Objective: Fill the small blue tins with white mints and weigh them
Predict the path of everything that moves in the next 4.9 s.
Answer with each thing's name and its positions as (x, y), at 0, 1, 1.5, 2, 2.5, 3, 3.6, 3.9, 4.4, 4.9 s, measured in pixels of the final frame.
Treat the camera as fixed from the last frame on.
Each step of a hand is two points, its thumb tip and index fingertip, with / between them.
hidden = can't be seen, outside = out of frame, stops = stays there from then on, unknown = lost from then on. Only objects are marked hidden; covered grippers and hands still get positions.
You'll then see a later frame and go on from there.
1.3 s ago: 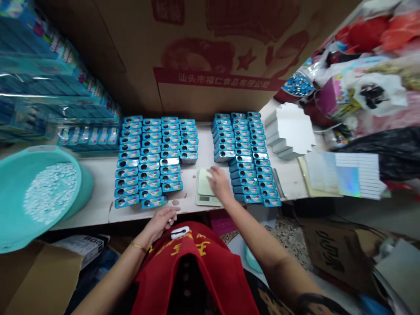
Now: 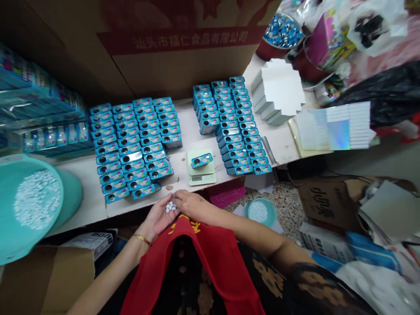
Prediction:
small blue tin: (201, 160) (201, 160) (201, 160) (201, 160) (201, 160) (201, 160) (201, 160) (201, 160) (200, 162) (176, 179)
handful of white mints: (171, 207) (175, 203) (172, 204) (171, 206) (169, 208) (171, 209) (173, 207) (173, 205) (166, 207) (146, 215)
left hand: (174, 195)/(177, 193) (178, 193)/(182, 192) (175, 194)/(181, 191) (174, 197)/(180, 193) (172, 199)/(178, 194) (174, 192)/(179, 192) (176, 197)/(181, 194) (174, 194)/(181, 193) (169, 196)/(169, 198) (150, 203)/(151, 204)
right hand: (177, 206)/(172, 202) (187, 194)/(183, 193) (204, 161)/(201, 160) (225, 163)/(221, 161) (211, 163)/(206, 161) (175, 209)/(168, 206) (189, 187)/(184, 186) (196, 178)/(191, 174) (205, 165)/(198, 162) (178, 182)/(171, 174)

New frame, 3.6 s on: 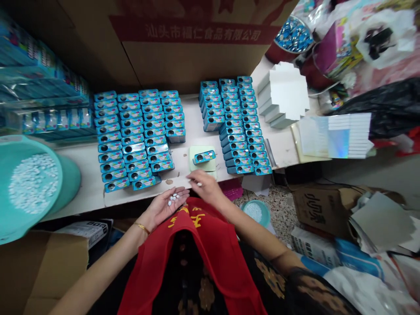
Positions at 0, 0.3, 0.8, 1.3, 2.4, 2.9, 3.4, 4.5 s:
small blue tin: (204, 157) (204, 157) (203, 157) (178, 173) (165, 175) stops
small blue tin: (214, 121) (214, 121) (214, 121) (214, 121) (199, 160) (202, 158) stops
handful of white mints: (173, 199) (174, 198) (166, 199) (146, 206) (157, 191) (163, 202) (168, 197) (167, 195)
left hand: (177, 190)/(182, 188) (175, 187)/(183, 186) (169, 189)/(170, 190) (150, 195)/(151, 195) (159, 182)/(163, 181) (166, 187)/(171, 185) (172, 187)/(175, 185) (171, 186)/(177, 183)
right hand: (192, 181)/(187, 180) (199, 172)/(194, 168) (208, 161)/(201, 158) (180, 175)/(173, 167) (200, 161)/(199, 162) (167, 200)/(166, 200) (177, 190)/(174, 189) (208, 155)/(207, 154)

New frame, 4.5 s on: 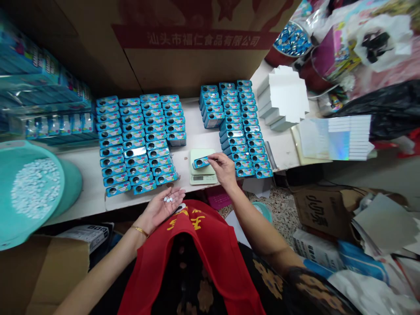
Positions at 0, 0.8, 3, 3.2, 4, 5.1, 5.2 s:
handful of white mints: hidden hidden (15, 203) (61, 202) hidden (178, 182) (174, 190)
left hand: (172, 190)/(178, 187) (168, 186)/(180, 186) (10, 202)/(5, 205) (81, 190)/(83, 197) unknown
right hand: (209, 159)/(207, 158) (177, 199)/(175, 198) (205, 197)/(200, 196) (203, 193)/(199, 192) (186, 188)/(182, 186) (197, 185)/(192, 185) (191, 202)/(185, 202)

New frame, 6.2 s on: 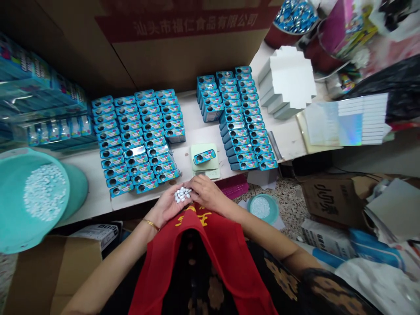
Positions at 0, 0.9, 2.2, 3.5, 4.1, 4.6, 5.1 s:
small blue tin: (213, 108) (213, 108) (212, 112) (203, 154) stops
handful of white mints: (182, 194) (156, 198) (146, 208) (168, 204) (176, 194) (182, 176) (177, 186)
left hand: (184, 185)/(187, 184) (159, 189)/(162, 187) (151, 198)/(153, 196) (171, 192)/(174, 189) (178, 181)/(181, 181) (182, 166)/(189, 164) (177, 176)/(181, 172)
right hand: (190, 193)/(186, 189) (217, 161)/(216, 149) (213, 118)/(210, 112) (173, 201)/(170, 199) (180, 190)/(174, 187) (201, 156)/(197, 154) (203, 159)/(195, 156)

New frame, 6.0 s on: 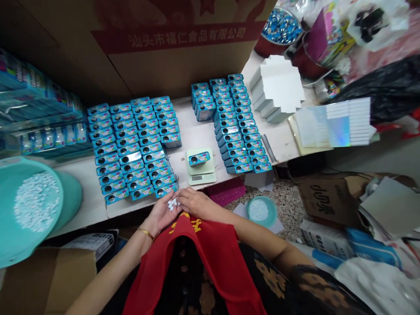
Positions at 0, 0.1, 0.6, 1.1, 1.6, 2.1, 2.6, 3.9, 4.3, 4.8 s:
small blue tin: (199, 158) (199, 158) (199, 158) (199, 158) (199, 158) (199, 158) (199, 158) (199, 158) (183, 152) (171, 147)
handful of white mints: (173, 204) (174, 203) (179, 175) (182, 169) (159, 192) (175, 200) hidden hidden (164, 204) (161, 204)
left hand: (176, 191)/(178, 191) (177, 192)/(178, 191) (182, 168)/(185, 163) (188, 160)/(187, 153) (164, 187)/(166, 175) (182, 200)/(185, 190) (184, 179)/(187, 171) unknown
right hand: (179, 206)/(177, 201) (180, 205)/(178, 202) (189, 172)/(184, 171) (200, 159)/(194, 157) (223, 167)/(219, 165) (180, 202)/(173, 198) (195, 165)/(191, 164) (187, 184)/(181, 177) (188, 156)/(182, 146) (183, 167)/(182, 163)

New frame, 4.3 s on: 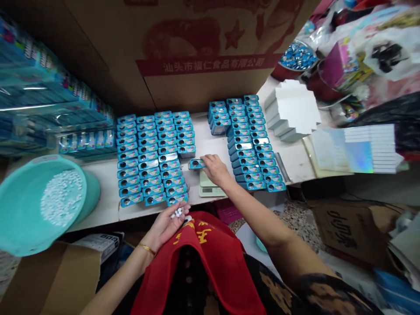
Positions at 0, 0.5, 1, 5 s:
small blue tin: (198, 164) (187, 158) (187, 158) hidden
handful of white mints: (177, 213) (174, 213) (179, 208) (306, 215)
left hand: (181, 205)/(185, 202) (178, 205)/(182, 202) (182, 200)/(185, 198) (301, 209)/(310, 214)
right hand: (203, 168)/(199, 158) (196, 178)/(196, 174) (217, 147)/(215, 142) unknown

